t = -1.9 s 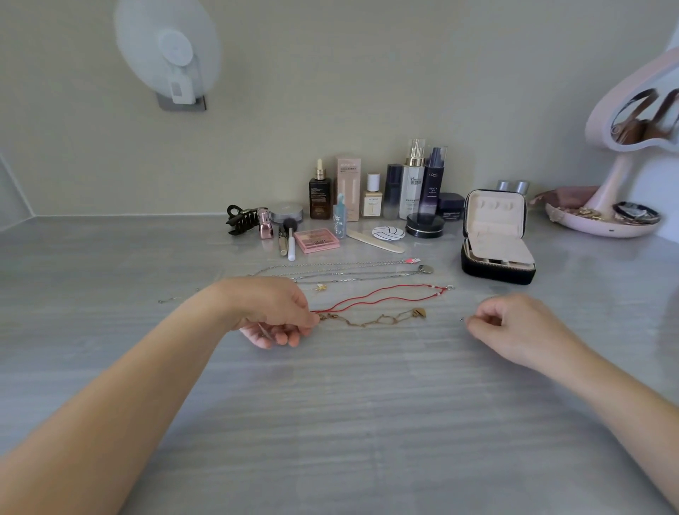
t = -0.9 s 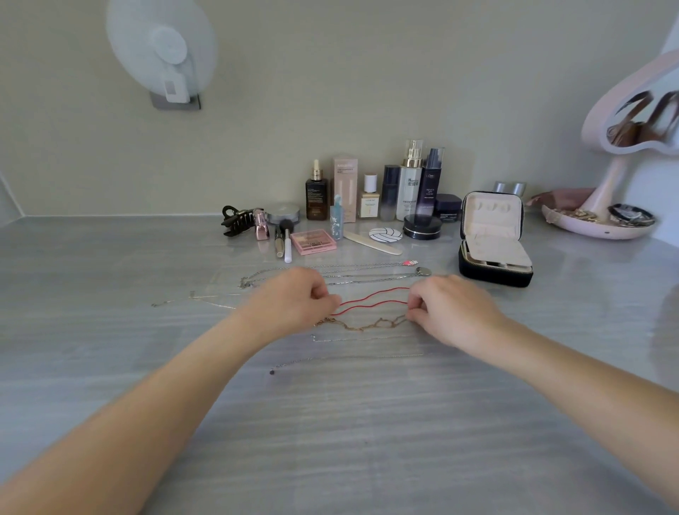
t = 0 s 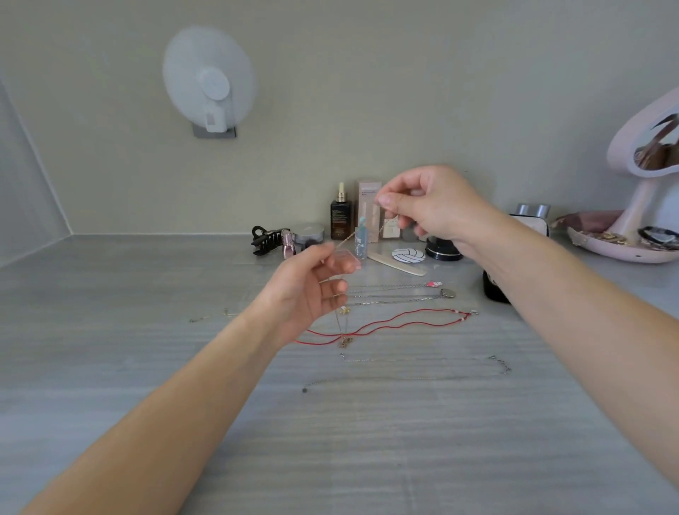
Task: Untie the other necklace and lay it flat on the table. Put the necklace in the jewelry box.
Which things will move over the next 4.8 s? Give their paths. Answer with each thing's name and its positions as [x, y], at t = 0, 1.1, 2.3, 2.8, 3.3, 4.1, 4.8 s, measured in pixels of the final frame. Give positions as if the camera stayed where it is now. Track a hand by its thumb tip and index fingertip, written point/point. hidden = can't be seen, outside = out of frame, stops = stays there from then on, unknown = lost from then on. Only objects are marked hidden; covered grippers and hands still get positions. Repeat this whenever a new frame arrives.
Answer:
gold chain necklace with swan pendant: [342, 260] [398, 285] [399, 342] [393, 342] [405, 340] [405, 340] [438, 351]
black jewelry box with pale lining: [509, 265] [509, 265] [509, 265] [509, 265] [509, 265] [521, 273] [540, 300]
left hand: [336, 245]/[329, 264] [329, 289]/[327, 295] [329, 340]/[317, 343] [333, 333]/[313, 331] [372, 310]/[368, 312] [429, 346]/[414, 316] [408, 363]/[400, 358]
right hand: [377, 197]/[377, 202] [472, 267]/[469, 271] [465, 325]/[470, 326] [461, 324]/[469, 325] [505, 279]/[510, 285] [527, 333]/[517, 297] [480, 338]/[469, 318]

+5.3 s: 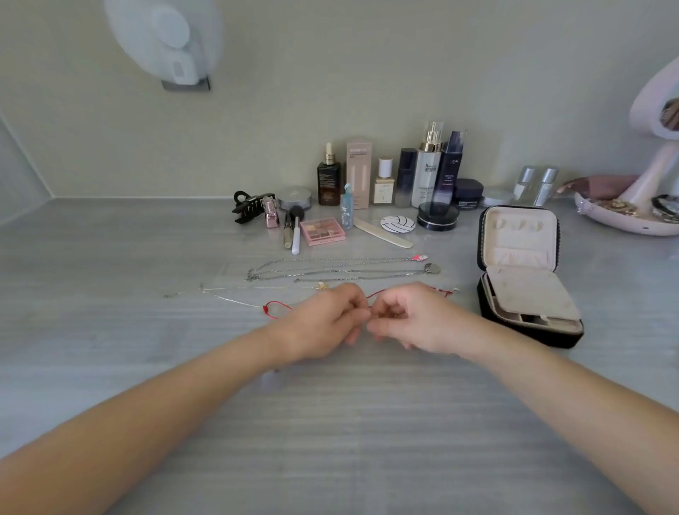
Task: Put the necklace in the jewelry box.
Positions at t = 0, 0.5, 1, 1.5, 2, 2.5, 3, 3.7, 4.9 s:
gold chain necklace with swan pendant: [402, 311] [397, 283] [474, 237] [501, 227] [515, 246] [499, 266] stops
red cord necklace: [368, 296] [368, 296] [368, 296] [368, 296] [368, 296] [368, 296] [368, 296] [368, 296] [364, 278]
black jewelry box with pale lining: [525, 280] [525, 280] [525, 280] [525, 280] [525, 280] [524, 312] [516, 319] stops
left hand: [368, 309]/[365, 318] [396, 223]/[437, 264] [477, 225]/[483, 239] [524, 211]/[526, 221] [502, 214]/[487, 225] [511, 244]/[499, 252] [494, 247]/[493, 256] [497, 269]/[487, 258] [360, 269]/[358, 276]
right hand: [362, 324]/[372, 328] [400, 236]/[407, 246] [507, 219]/[506, 226] [517, 223]/[506, 215] [509, 225]/[514, 228] [499, 225]/[494, 233] [499, 233]/[501, 236] [503, 275]/[517, 274] [363, 281]/[367, 284]

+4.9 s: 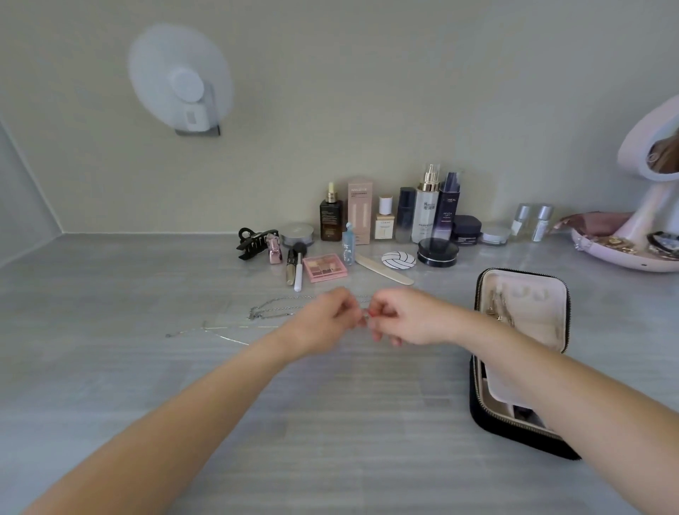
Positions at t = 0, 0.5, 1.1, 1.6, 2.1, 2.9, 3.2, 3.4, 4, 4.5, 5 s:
red cord necklace: [366, 315] [452, 272] [516, 313] [514, 306] [508, 305] [524, 307] [517, 311] [514, 310] [522, 315] stops
bunch of silver necklaces with round and pink pendants: [281, 309] [281, 309] [281, 309] [281, 309] [281, 309] [281, 309] [281, 309] [281, 309] [281, 309] [281, 309] [355, 313]
left hand: [361, 309]/[360, 317] [442, 271]/[457, 290] [539, 285]/[548, 299] [517, 261]/[504, 251] [524, 287]/[498, 269] [521, 310]/[497, 271] [489, 315]/[461, 273] [427, 291]/[416, 274] [340, 314]/[335, 312] [343, 310]/[333, 281] [348, 313]/[344, 310]
right hand: [365, 321]/[369, 325] [458, 240]/[474, 246] [536, 281]/[519, 269] [526, 292]/[526, 294] [518, 277]/[524, 284] [522, 317]/[543, 302] [527, 315]/[552, 318] [522, 322]/[540, 324] [381, 305]/[386, 301] [352, 311]/[354, 276] [353, 300]/[354, 302]

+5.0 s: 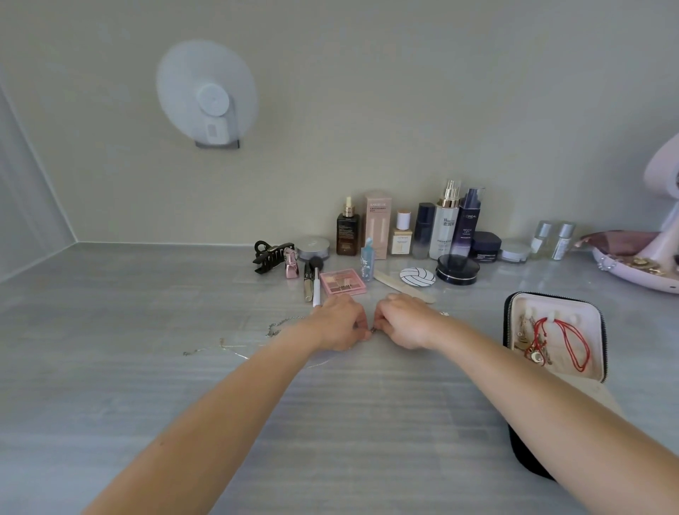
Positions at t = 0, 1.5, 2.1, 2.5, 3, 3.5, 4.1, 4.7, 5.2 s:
bunch of silver necklaces with round and pink pendants: [371, 330] [466, 288] [545, 286] [579, 314] [604, 305] [582, 323] [555, 340] [551, 341] [548, 341]
left hand: [370, 333]/[364, 329] [429, 237]/[469, 270] [525, 256]/[523, 279] [587, 274]/[584, 298] [594, 259]/[603, 282] [573, 290]/[584, 312] [561, 325]/[529, 289] [549, 307]/[534, 289] [554, 328]/[519, 288]
right hand: [375, 319]/[374, 320] [431, 236]/[440, 252] [553, 271]/[550, 286] [570, 300]/[556, 281] [593, 274]/[594, 266] [581, 306]/[576, 299] [545, 306]/[537, 300] [558, 303]/[561, 308] [584, 310]/[588, 301]

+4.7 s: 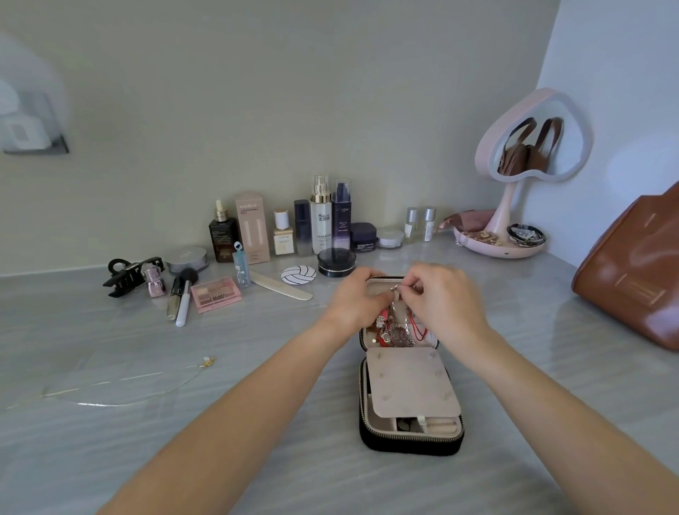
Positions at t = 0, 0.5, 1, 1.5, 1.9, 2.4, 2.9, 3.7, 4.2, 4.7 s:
left hand: [394, 288]/[385, 273] [399, 307]/[374, 274] [391, 328]/[370, 280] [375, 323]/[351, 281] [372, 324]/[360, 298] [374, 330]/[364, 296] [379, 332]/[368, 293] [337, 349]/[336, 324] [86, 401]/[99, 366] [108, 372]/[107, 380]
right hand: [401, 283]/[404, 288] [419, 286]/[423, 278] [423, 288]/[432, 271] [405, 294]/[408, 277] [368, 349]/[384, 351] [386, 310]/[397, 317] [391, 330]/[409, 328] [389, 340]/[413, 346] [355, 344]/[376, 353] [334, 337]/[349, 349]

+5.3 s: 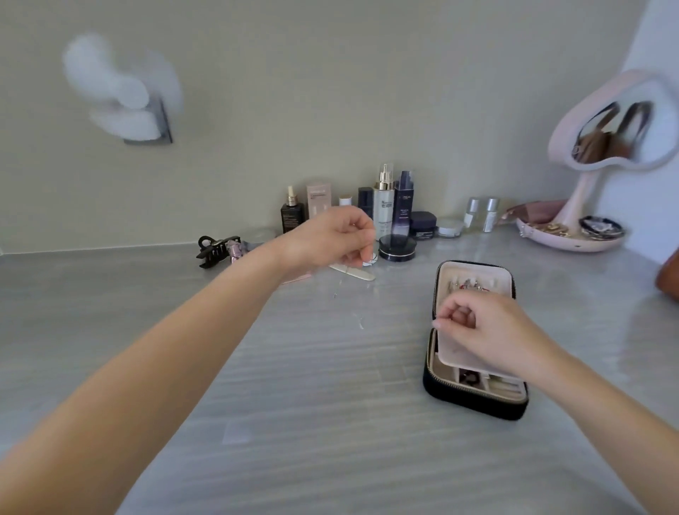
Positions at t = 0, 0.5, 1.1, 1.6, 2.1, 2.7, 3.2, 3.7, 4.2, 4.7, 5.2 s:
thin necklace with small gold charm: [364, 287] [478, 268] [478, 289] [483, 283] [481, 290] [491, 306] [484, 310] [498, 290] [490, 292] [493, 290] [495, 296]
left hand: [372, 234]/[371, 240] [493, 232]/[493, 237] [484, 276]/[480, 281] [483, 283]/[502, 296] [482, 292]/[497, 309] [498, 317]/[505, 319] [474, 306]/[491, 300] [500, 274]/[477, 232] [493, 275]/[469, 264] [497, 277]/[475, 261] [502, 281]/[474, 253]
right hand: [432, 321]/[440, 325] [472, 284]/[463, 268] [486, 277]/[485, 286] [475, 263]/[475, 268] [485, 269]/[481, 273] [492, 290]/[493, 294] [488, 288]/[490, 292] [496, 274]/[497, 279] [496, 268]/[502, 269] [509, 270]/[525, 273] [497, 293]/[517, 300]

